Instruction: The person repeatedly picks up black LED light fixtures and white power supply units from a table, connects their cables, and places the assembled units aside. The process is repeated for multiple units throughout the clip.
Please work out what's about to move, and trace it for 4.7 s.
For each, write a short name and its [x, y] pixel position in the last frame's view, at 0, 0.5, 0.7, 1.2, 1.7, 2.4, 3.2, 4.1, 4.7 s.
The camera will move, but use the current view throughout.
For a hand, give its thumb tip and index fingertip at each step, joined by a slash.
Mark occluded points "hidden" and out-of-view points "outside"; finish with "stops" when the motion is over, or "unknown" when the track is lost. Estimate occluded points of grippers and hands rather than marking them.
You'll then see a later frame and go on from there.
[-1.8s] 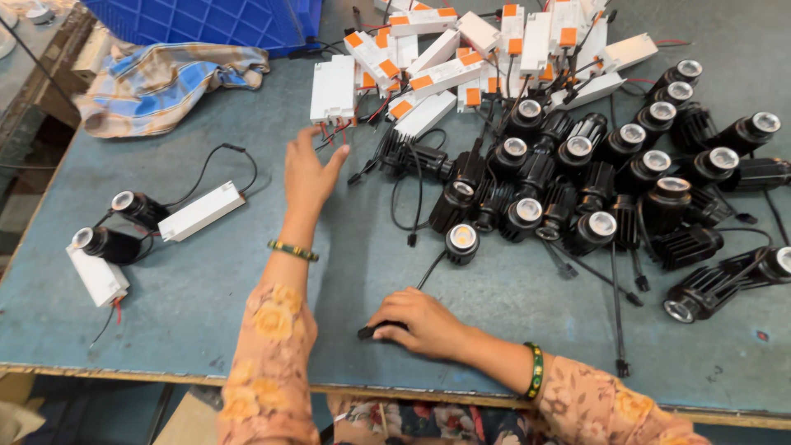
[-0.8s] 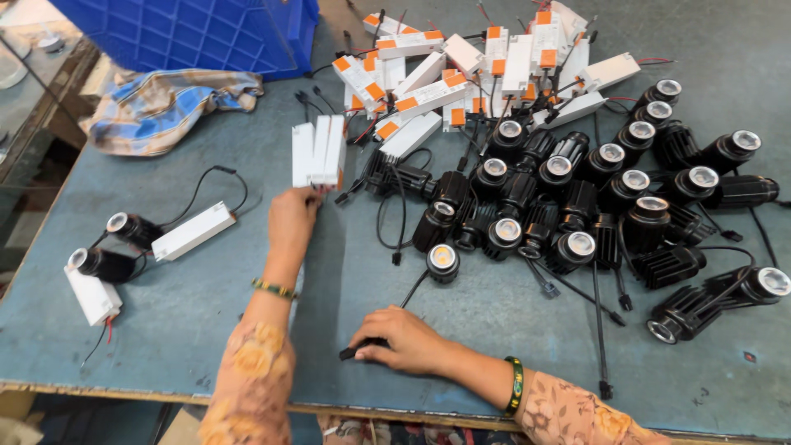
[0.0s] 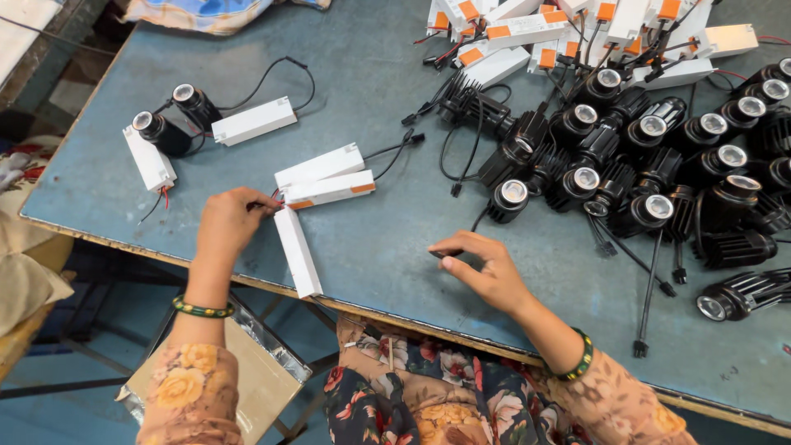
white power supply with orange label: [298, 252] [300, 248] [308, 240] [346, 257] [346, 263] [346, 261] [350, 260] [338, 261] [338, 261]
black LED light fixture: [508, 200] [508, 200] [508, 200] [508, 200] [508, 200] [508, 200] [508, 200] [508, 200] [386, 238]
left hand: [268, 208]/[272, 201] [312, 319]/[326, 285] [368, 288]/[373, 283] [464, 278]/[463, 260] [465, 291]/[465, 273] [466, 289]/[458, 283] [468, 288]/[460, 288] [524, 242]/[503, 186] [412, 247]/[368, 218]
right hand: [447, 264]/[436, 252] [473, 305]/[467, 291] [478, 303]/[474, 289] [501, 294]/[503, 278] [492, 295]/[493, 282] [490, 295]/[491, 283] [485, 297]/[487, 284] [529, 282]/[559, 248] [517, 283]/[544, 252]

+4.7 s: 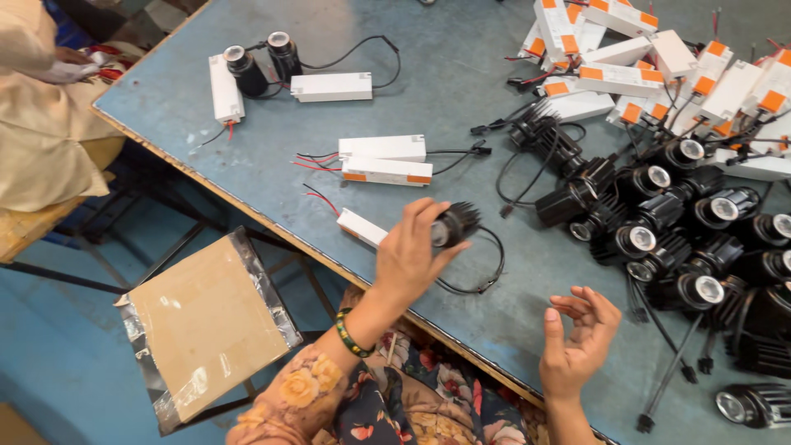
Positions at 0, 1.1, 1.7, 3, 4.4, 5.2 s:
white power supply with orange label: [367, 232] [298, 127] stops
white power supply with orange label: [387, 172] [387, 172] [387, 172] [411, 199] stops
black LED light fixture: [452, 226] [328, 83] [323, 76] [317, 74] stops
black LED light fixture: [533, 129] [533, 129] [533, 129] [530, 126] [585, 278] [582, 280]
left hand: [468, 244]/[441, 202] [339, 100]/[314, 66] [360, 94]/[339, 53] [488, 283]/[489, 271] [481, 279]/[483, 272] [482, 283]/[481, 278]
right hand: [551, 311]/[588, 291] [546, 304]/[575, 282] [543, 299]/[569, 277] [535, 179]/[532, 178] [515, 299]/[519, 284] [509, 297]/[511, 283]

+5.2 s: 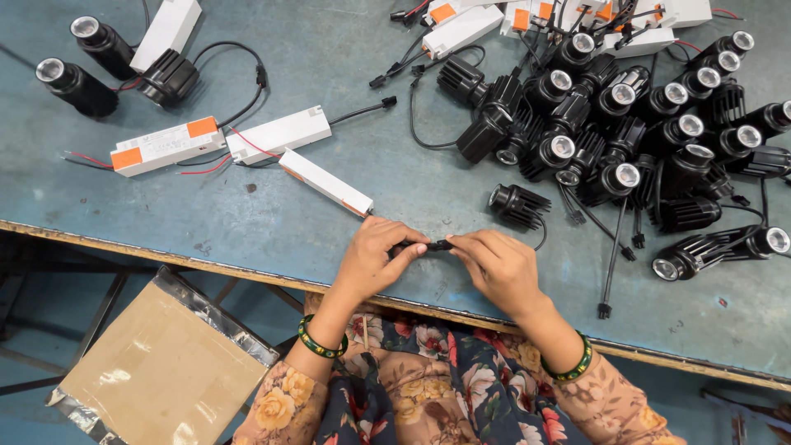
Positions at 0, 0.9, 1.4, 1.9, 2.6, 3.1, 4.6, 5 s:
white power supply with orange label: [325, 183] [327, 184] [324, 186] [320, 186] [346, 228] [379, 214] [8, 96] [58, 96]
black LED light fixture: [519, 206] [517, 212] [516, 207] [498, 216] [434, 219] [408, 235] [39, 100] [89, 93]
left hand: [424, 248]/[422, 243] [419, 252]/[412, 244] [423, 254]/[417, 240] [345, 212]/[354, 179] [363, 192]/[360, 175] [417, 250]/[406, 206] [104, 114]/[45, 93] [138, 116]/[88, 104]
right hand: [454, 252]/[451, 239] [445, 257]/[447, 245] [453, 268]/[457, 246] [480, 232]/[487, 189] [422, 238]/[440, 194] [405, 247]/[413, 204] [478, 286]/[470, 262] [459, 290]/[457, 270]

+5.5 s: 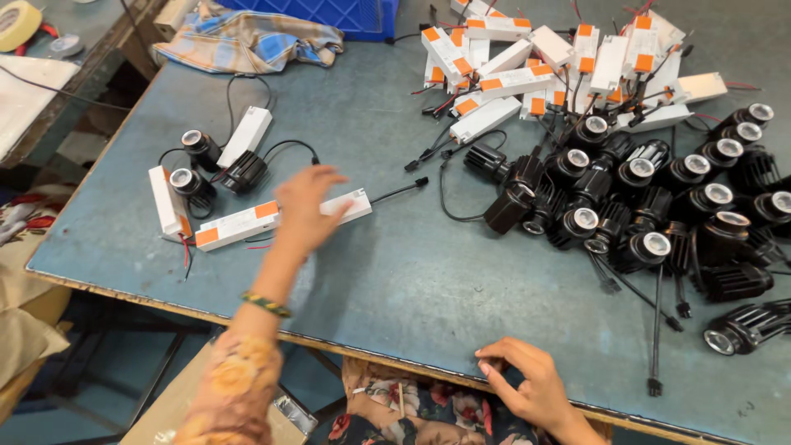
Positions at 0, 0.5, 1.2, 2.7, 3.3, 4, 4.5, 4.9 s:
white power supply with orange label: [339, 210] [327, 230] [350, 246] [349, 242] [351, 241] stops
black LED light fixture: [509, 208] [509, 208] [509, 208] [502, 242] stops
left hand: [350, 209]/[341, 183] [432, 248]/[432, 240] [440, 296]/[432, 286] [430, 296]/[431, 291] [431, 296]/[431, 291] [438, 311]/[434, 294] stops
right hand: [485, 366]/[483, 354] [481, 370]/[479, 363] [438, 231]/[446, 208] [469, 303]/[466, 289] [463, 309]/[463, 296] stops

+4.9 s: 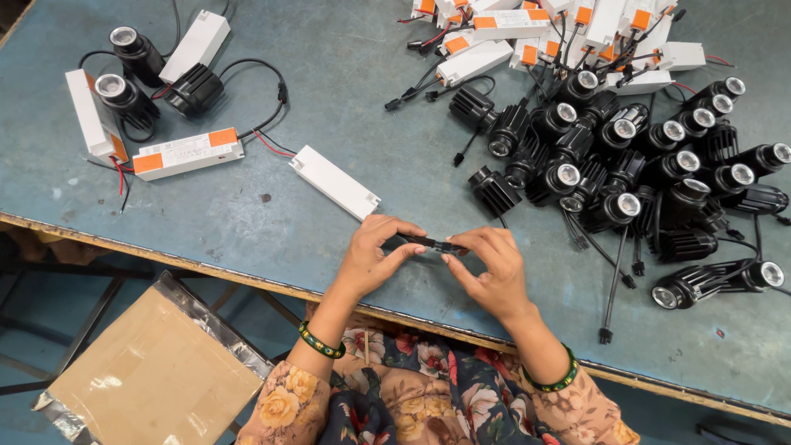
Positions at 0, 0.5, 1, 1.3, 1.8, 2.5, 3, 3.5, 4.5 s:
white power supply with orange label: [335, 183] [337, 183] [337, 185] [338, 186] [336, 187] [334, 183] [334, 183] [329, 180] [298, 173]
black LED light fixture: [494, 190] [497, 190] [496, 190] [495, 191] [495, 192] [496, 189] [459, 162] [217, 83] [235, 81]
left hand: [422, 251]/[419, 236] [425, 254]/[423, 238] [425, 258]/[423, 242] [426, 261]/[423, 245] [428, 255]/[425, 239] [492, 194]/[457, 169] [475, 179]/[446, 142] [243, 94]/[194, 70] [256, 99]/[221, 66]
right hand: [447, 256]/[453, 241] [443, 259]/[451, 249] [444, 260]/[450, 248] [445, 261]/[450, 247] [443, 259]/[449, 241] [517, 265]/[519, 251] [515, 264]/[515, 251] [511, 268]/[513, 255] [506, 263]/[507, 250]

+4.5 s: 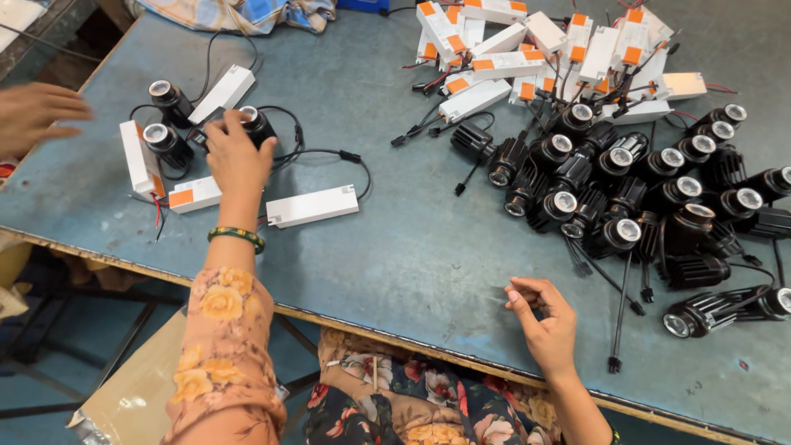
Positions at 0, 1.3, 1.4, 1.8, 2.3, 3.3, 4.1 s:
white power supply with orange label: [313, 206] [209, 205] stops
black LED light fixture: [473, 143] [473, 143] [473, 143] [459, 154] [456, 205] [457, 205] [357, 292]
white power supply with orange label: [475, 100] [475, 100] [475, 100] [478, 109] [421, 182] [422, 175] [422, 175]
white power supply with orange label: [467, 82] [467, 82] [467, 82] [457, 102] [399, 168] [410, 138] [410, 138]
left hand: [275, 142]/[244, 115] [446, 156]/[446, 121] [467, 160]/[466, 110] [442, 165]/[445, 136] [365, 231]/[367, 221] [429, 196]/[418, 161] [288, 366]/[291, 290]
right hand: [512, 293]/[513, 280] [508, 297]/[507, 288] [507, 298]/[506, 289] [502, 296]/[501, 289] [503, 299]/[502, 291] [444, 280]/[446, 260] [409, 233]/[404, 219]

